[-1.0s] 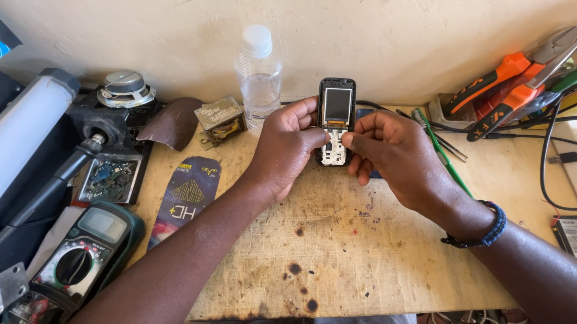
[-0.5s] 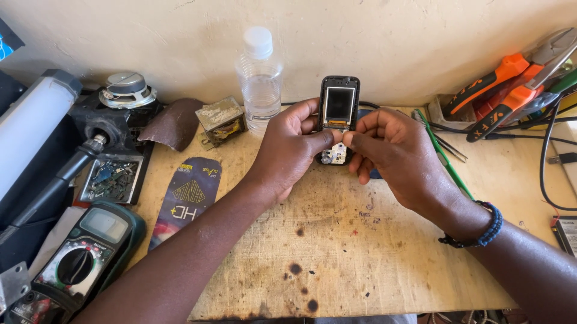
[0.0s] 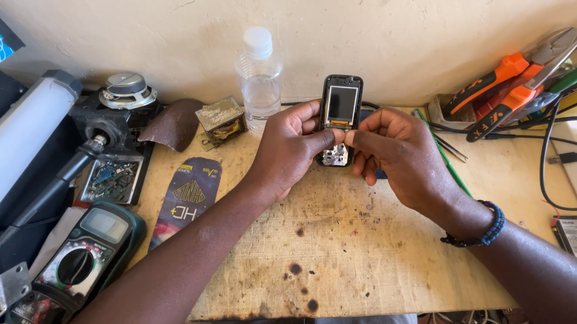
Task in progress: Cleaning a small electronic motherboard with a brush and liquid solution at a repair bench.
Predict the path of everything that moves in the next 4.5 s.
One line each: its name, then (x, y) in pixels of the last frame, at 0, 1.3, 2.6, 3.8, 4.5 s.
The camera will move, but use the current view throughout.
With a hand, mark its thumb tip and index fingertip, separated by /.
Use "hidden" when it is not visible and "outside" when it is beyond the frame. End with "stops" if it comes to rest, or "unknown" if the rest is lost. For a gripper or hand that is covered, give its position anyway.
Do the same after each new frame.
left hand: (343, 134)/(348, 107) (331, 137)/(350, 107) (334, 135)/(351, 109) (338, 132)/(349, 105) (333, 138)/(348, 109)
right hand: (346, 134)/(357, 143) (350, 131)/(358, 140) (348, 132)/(357, 140) (338, 147)/(352, 131) (338, 149)/(352, 134)

